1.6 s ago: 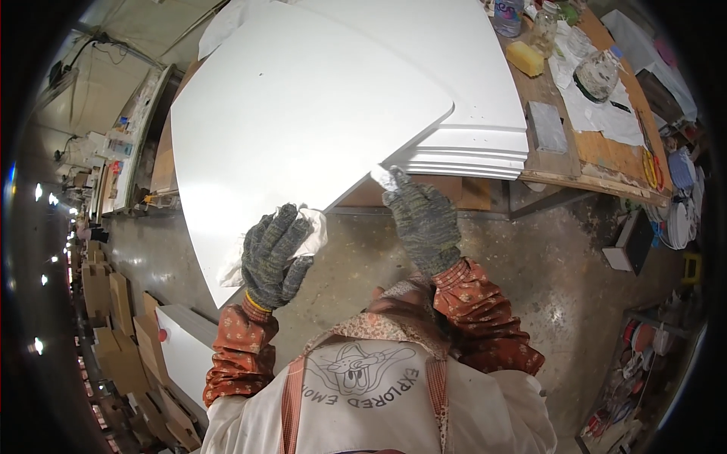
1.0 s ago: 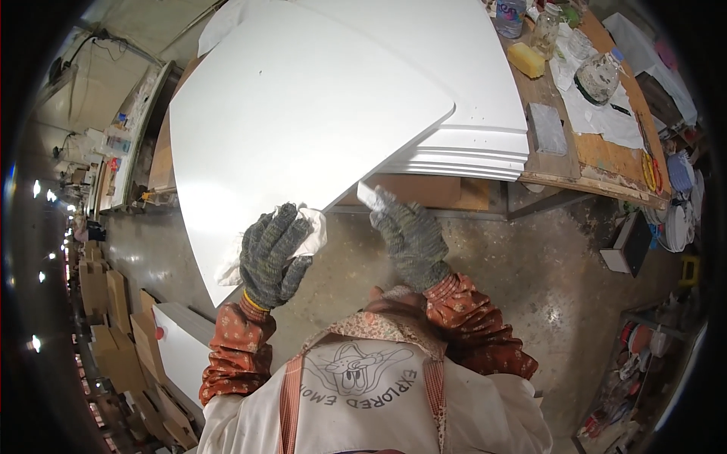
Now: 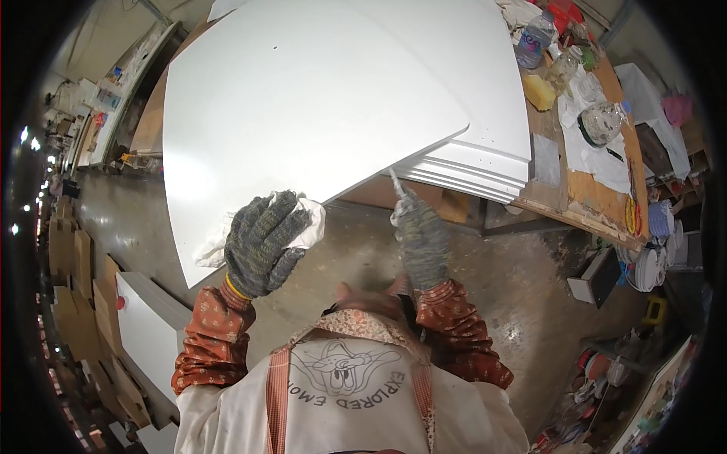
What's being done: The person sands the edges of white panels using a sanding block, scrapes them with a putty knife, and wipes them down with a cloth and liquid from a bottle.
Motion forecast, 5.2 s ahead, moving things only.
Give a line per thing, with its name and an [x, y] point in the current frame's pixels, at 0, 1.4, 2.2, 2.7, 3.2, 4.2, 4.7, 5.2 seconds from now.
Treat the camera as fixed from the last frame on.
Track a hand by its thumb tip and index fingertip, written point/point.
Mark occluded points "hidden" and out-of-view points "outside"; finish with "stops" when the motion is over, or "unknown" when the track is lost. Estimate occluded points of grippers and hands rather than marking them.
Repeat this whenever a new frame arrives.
white wiping cloth: [302, 224] [293, 196] [210, 323] [218, 316] [222, 310] [226, 309] [225, 300] [225, 296]
putty-smeared metal scraper blade: [398, 185] [494, 241] [412, 183] [403, 178] [411, 180] [414, 181] [406, 183] [404, 186]
left hand: [298, 245]/[303, 212] [386, 179]/[416, 159] [221, 330]/[210, 322] [226, 323]/[215, 316] [229, 316]/[218, 308] [231, 315]/[222, 307] [229, 304]/[223, 296] [227, 295]/[223, 289]
right hand: [395, 210]/[400, 193] [498, 258]/[491, 247] [426, 206]/[416, 204] [405, 202]/[397, 194] [421, 202]/[427, 188] [418, 214]/[417, 194] [415, 211]/[409, 207] [407, 219]/[398, 211]

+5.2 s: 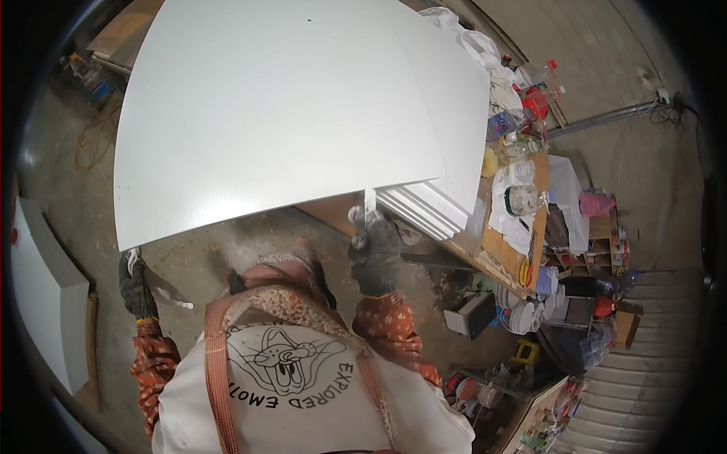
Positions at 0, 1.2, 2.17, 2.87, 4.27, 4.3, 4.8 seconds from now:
white wiping cloth: [132, 260] [375, 228] [495, 274] [489, 256] [487, 255] [487, 255] [501, 260]
putty-smeared metal scraper blade: [370, 202] [427, 254] [507, 239] [499, 232] [497, 232] [497, 232] [506, 235]
black snap-off blade: [524, 222] [524, 222] [512, 219] [507, 216] hidden hidden hidden
left hand: [135, 260]/[131, 251] [395, 278]/[406, 269] [494, 260]/[504, 256] [492, 244]/[494, 246] [492, 250]/[487, 243] [492, 251]/[487, 243] [504, 250]/[502, 243]
right hand: [365, 230]/[357, 221] [409, 273]/[422, 252] [518, 225]/[515, 221] [511, 223]/[510, 217] [505, 248]/[501, 243] [504, 248]/[501, 243] [504, 237]/[502, 235]

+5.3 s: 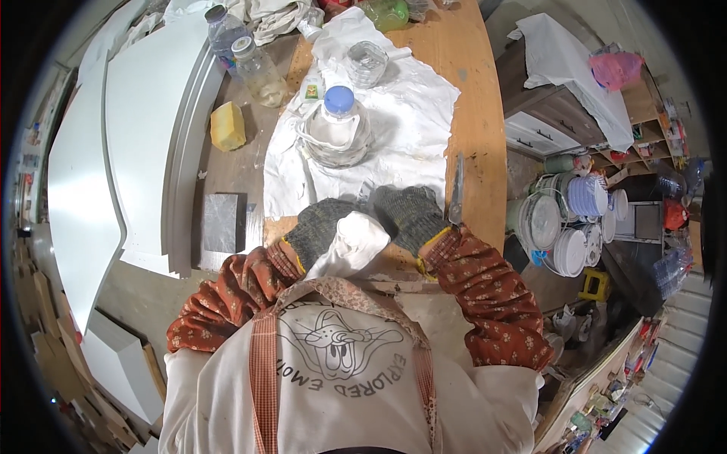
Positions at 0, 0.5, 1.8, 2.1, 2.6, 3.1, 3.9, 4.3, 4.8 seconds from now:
white wiping cloth: [353, 243] [342, 238] [354, 255] [359, 256] [353, 256] [336, 260] [294, 261] [258, 262] [199, 276]
putty-smeared metal scraper blade: [365, 195] [369, 194] [370, 204] [371, 207] [367, 208] [353, 200] [368, 101] hidden hidden
black snap-off blade: hidden hidden hidden hidden hidden [383, 188] [334, 182] stops
left hand: [351, 230]/[356, 238] [344, 221]/[350, 216] [355, 242]/[359, 231] [351, 243]/[353, 229] [354, 242]/[356, 227] [331, 250]/[337, 234] [288, 232]/[293, 216] [243, 244]/[243, 234] [189, 260]/[183, 246]
right hand: [386, 218]/[387, 204] [385, 216]/[387, 206] [375, 247]/[379, 222] [380, 226]/[386, 211] [380, 243]/[379, 225] [388, 211]/[392, 210] [350, 135]/[356, 119] [366, 73]/[360, 64] [205, 266]/[186, 249]

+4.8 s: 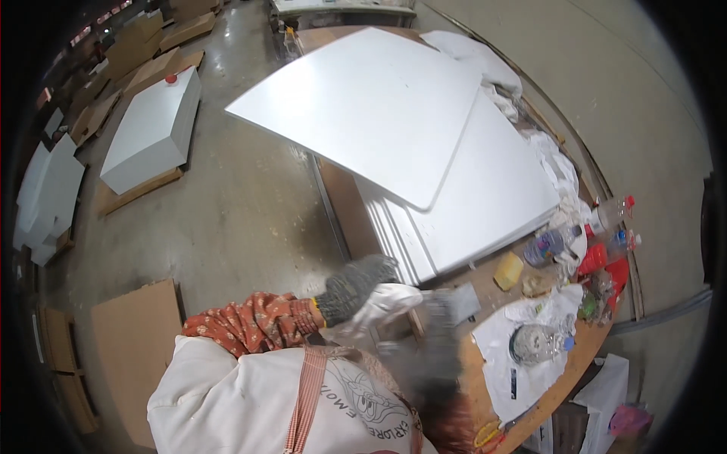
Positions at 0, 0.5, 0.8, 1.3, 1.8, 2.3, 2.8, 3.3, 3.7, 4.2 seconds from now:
large white panel: [369, 108] [369, 108] [369, 108] [369, 108] [370, 99] [383, 103] [397, 114] [398, 103] [404, 116] [421, 148]
white wiping cloth: [381, 309] [447, 208] [312, 146] [296, 123] [362, 150] [254, 111] [316, 162] [349, 203] [357, 215] [372, 210]
left hand: [383, 282]/[395, 267] [248, 213]/[259, 208] [222, 192]/[234, 191] [214, 152]/[223, 151] [280, 109]/[290, 115] [295, 100]/[304, 106] [311, 137]/[325, 146] [297, 102]/[295, 105] [317, 64]/[326, 69] [303, 78]/[306, 71]
right hand: [419, 325]/[440, 299] [452, 207]/[478, 181] [313, 160]/[311, 134] [295, 134]/[301, 113] [350, 163]/[377, 147] [243, 126]/[256, 102] [307, 165]/[326, 157] [326, 210]/[355, 202] [337, 226]/[364, 211] [363, 217]/[385, 203]

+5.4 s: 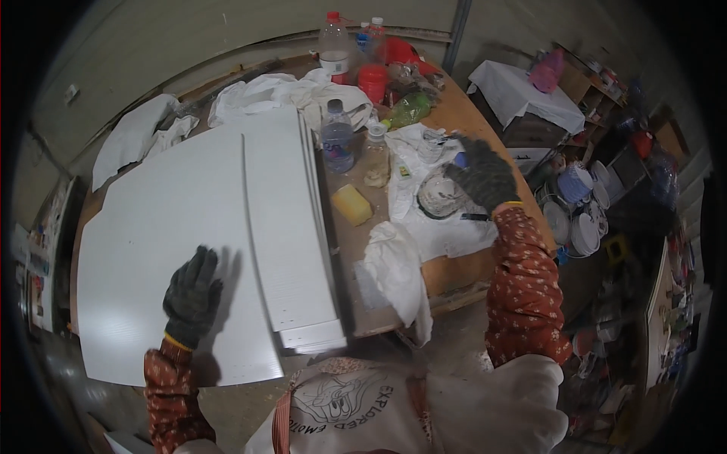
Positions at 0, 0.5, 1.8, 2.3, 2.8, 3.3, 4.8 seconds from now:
putty-smeared metal scraper blade: hidden [457, 134] [462, 164] [441, 182] [451, 179] [463, 175] [445, 187]
cut clear bottle top with blue cap: [443, 190] [504, 146] [491, 166] stops
yellow block: [351, 204] hidden [371, 210] [382, 212] [399, 216] [409, 206] [408, 202]
left hand: [217, 280]/[212, 252] [360, 205]/[339, 190] [394, 224]/[366, 192] [408, 225]/[382, 197] [417, 227]/[393, 198] [423, 221]/[399, 192] [431, 217]/[411, 190]
right hand: [454, 166]/[460, 144] [523, 133]/[519, 114] [466, 163]/[462, 160] [439, 190]/[433, 186] [427, 196]/[423, 193] [467, 179]/[460, 177] [461, 218]/[450, 202]

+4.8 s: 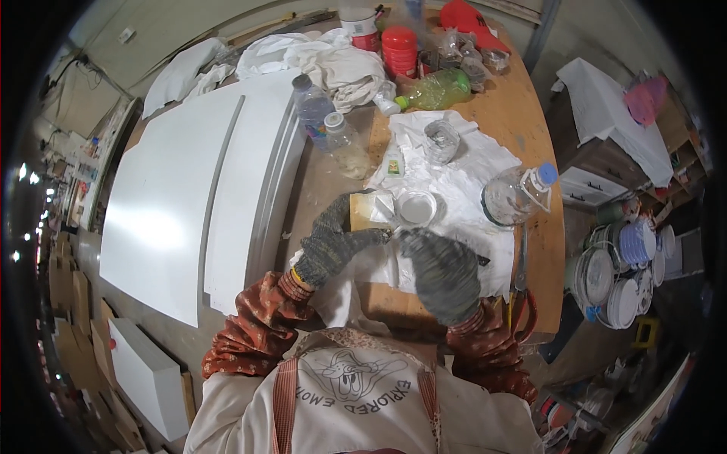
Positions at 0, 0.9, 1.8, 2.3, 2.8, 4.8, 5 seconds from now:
putty-smeared metal scraper blade: [387, 218] [305, 260] [263, 133] [268, 133] [266, 130] [253, 136] [252, 142]
yellow block: [370, 211] [277, 256] [187, 310] [187, 309] [192, 314] [203, 324] [198, 321]
left hand: [385, 240]/[378, 198] [289, 279]/[278, 240] [199, 316]/[182, 296] [193, 316]/[183, 303] [199, 318]/[186, 309] [210, 335]/[200, 331] [204, 328]/[196, 324]
right hand: [422, 257]/[409, 233] [351, 283]/[320, 273] [280, 138]/[275, 133] [279, 127]/[278, 130] [274, 118]/[274, 121] [266, 138]/[267, 131] [271, 149]/[271, 143]

